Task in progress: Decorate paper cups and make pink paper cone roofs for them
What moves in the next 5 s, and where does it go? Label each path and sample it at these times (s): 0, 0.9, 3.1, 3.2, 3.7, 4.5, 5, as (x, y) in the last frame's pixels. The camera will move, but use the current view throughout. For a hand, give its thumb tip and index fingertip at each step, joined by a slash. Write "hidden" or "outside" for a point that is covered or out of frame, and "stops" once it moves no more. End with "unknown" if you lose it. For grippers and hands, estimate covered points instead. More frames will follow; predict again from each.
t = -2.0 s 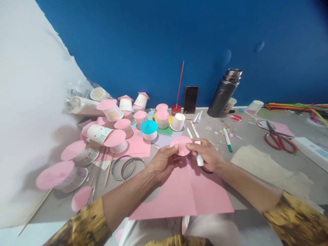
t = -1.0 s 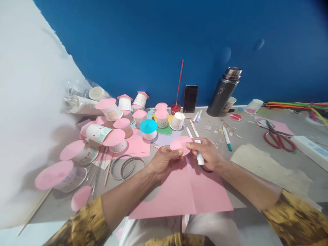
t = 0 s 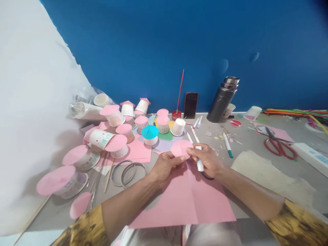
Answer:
pink paper cone: (181, 149) (179, 148) (174, 145) (173, 145) (176, 144) (175, 144) (179, 150)
white glue stick: (199, 160) (200, 159) (246, 129) (247, 129) stops
left hand: (188, 158)/(183, 162) (182, 151)/(181, 153) (175, 151)/(175, 147) (175, 150)/(173, 146) (175, 147)/(173, 144) (173, 145)/(173, 143) (175, 146)/(174, 149)
right hand: (184, 150)/(194, 157) (185, 151)/(191, 155) (235, 130)/(243, 130) (235, 131)/(243, 131) (246, 119)/(248, 118) (215, 116)/(213, 119) (218, 140)/(218, 143)

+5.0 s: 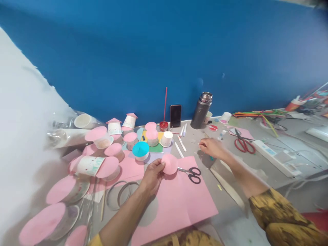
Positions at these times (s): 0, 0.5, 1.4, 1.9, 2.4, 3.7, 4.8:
pink paper cone: (170, 164) (175, 162) (171, 168) (165, 166) (164, 164) (164, 175) (167, 172)
white glue stick: (222, 135) (222, 135) (226, 133) (186, 156) (167, 163) (169, 169) (172, 166)
left hand: (167, 162)/(166, 164) (166, 170)/(173, 170) (166, 164)/(168, 155) (164, 159)/(166, 155) (166, 164)/(168, 157) (165, 162)/(168, 162) (163, 159)/(167, 158)
right hand: (201, 147)/(201, 150) (196, 154)/(199, 162) (220, 131)/(222, 130) (187, 156)/(186, 157) (168, 164)/(167, 164) (167, 168)/(165, 164) (171, 166)/(168, 162)

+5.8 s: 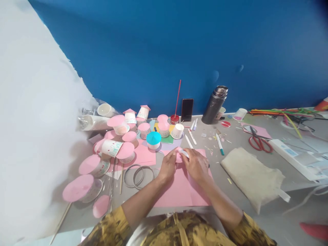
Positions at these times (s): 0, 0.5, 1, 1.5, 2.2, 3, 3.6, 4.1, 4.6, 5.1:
white glue stick: (183, 153) (182, 153) (181, 158) (190, 153) (191, 156) (182, 158) (181, 153) (183, 155) (240, 131) (235, 130)
left hand: (178, 152)/(180, 149) (167, 147)/(175, 148) (175, 149)/(181, 150) (170, 147)/(177, 146) (173, 146)/(177, 141) (172, 146)/(178, 147) (176, 149)/(182, 150) (177, 149)/(181, 149) (174, 149)/(178, 149) (169, 146)/(173, 147)
right hand: (181, 154)/(182, 152) (183, 155)/(179, 152) (180, 159)/(177, 157) (186, 150)/(186, 151) (185, 156)/(186, 160) (182, 158)/(180, 155) (182, 154)/(182, 154) (181, 155)/(182, 156) (235, 131)/(234, 129) (233, 127)/(237, 125)

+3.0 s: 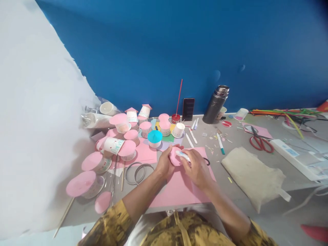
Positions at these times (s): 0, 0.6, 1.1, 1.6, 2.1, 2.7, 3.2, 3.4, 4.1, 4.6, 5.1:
pink paper cone: (175, 156) (178, 156) (180, 155) (180, 155) (178, 153) (179, 156) (185, 166) (188, 165) (188, 165) (188, 165) hidden
white glue stick: (183, 156) (182, 151) (184, 153) (241, 130) (236, 130) (239, 133) (239, 133) (239, 133) (235, 127) (203, 135) (195, 139)
white paper cup: (178, 131) (178, 131) (178, 131) (178, 131) (178, 131) (178, 131) (180, 131) (180, 132) (178, 147) (181, 152) (186, 157)
left hand: (173, 145)/(179, 146) (177, 147)/(183, 148) (178, 147)/(182, 148) (175, 147)/(179, 148) (171, 144)/(174, 146) (168, 142)/(177, 144) (181, 148)/(183, 152) (180, 149)/(169, 137) (183, 150)/(175, 142) (186, 159)/(182, 147) (185, 165)/(188, 152)
right hand: (183, 156)/(180, 153) (183, 152)/(183, 153) (182, 154)/(183, 154) (236, 130)/(235, 128) (235, 127)/(238, 125) (210, 135)/(210, 138) (179, 131)/(180, 124) (179, 133)/(180, 128) (230, 132)/(233, 130) (203, 133)/(196, 134) (193, 138)/(192, 140)

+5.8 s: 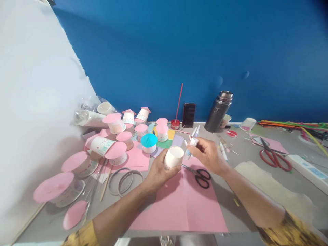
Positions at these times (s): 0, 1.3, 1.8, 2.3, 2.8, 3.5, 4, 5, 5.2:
white glue stick: (191, 147) (193, 153) (195, 144) (191, 151) (188, 148) (192, 151) (195, 148) (191, 159) (190, 155)
white paper cup: (174, 159) (175, 164) (174, 164) (177, 168) (179, 176) (183, 175) (178, 167) (176, 164) (179, 167)
left hand: (179, 167)/(175, 153) (180, 171)/(178, 164) (179, 170)/(180, 163) (184, 176)/(182, 167) (184, 185)/(184, 176) (188, 193)/(190, 176) (185, 176)/(182, 162) (177, 174)/(179, 163) (176, 176)/(178, 167)
right hand: (188, 146)/(192, 153) (191, 155)/(188, 155) (195, 143)/(190, 146) (190, 152)/(186, 151) (190, 146)/(185, 150) (189, 146)/(190, 152) (192, 141)/(194, 149) (187, 161)/(183, 159) (185, 157)/(185, 158)

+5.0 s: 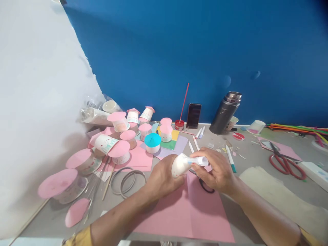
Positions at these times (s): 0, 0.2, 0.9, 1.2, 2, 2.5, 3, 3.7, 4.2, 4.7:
pink paper cone: hidden hidden (173, 173) (173, 173) (173, 173) (186, 155) (187, 153) (183, 159) stops
white glue stick: (197, 161) (196, 157) (211, 131) (211, 132) (212, 138) (208, 138) stops
white paper cup: (180, 166) (183, 169) (169, 151) (169, 152) (163, 145) (166, 148) (179, 162) (176, 165) stops
left hand: (180, 175)/(183, 164) (180, 178)/(182, 169) (176, 155)/(171, 147) (176, 158)/(167, 143) (168, 150)/(162, 140) (170, 154)/(164, 142) (183, 171)/(178, 148) (181, 172)/(181, 157) (184, 173)/(181, 159) (184, 172)/(183, 160)
right hand: (192, 163)/(188, 161) (190, 159)/(190, 160) (210, 133)/(208, 130) (207, 134)/(208, 132) (208, 139)/(207, 132) (192, 156)/(194, 158) (191, 148)/(188, 147) (189, 149)/(187, 147) (186, 159)/(177, 149) (185, 159)/(177, 151)

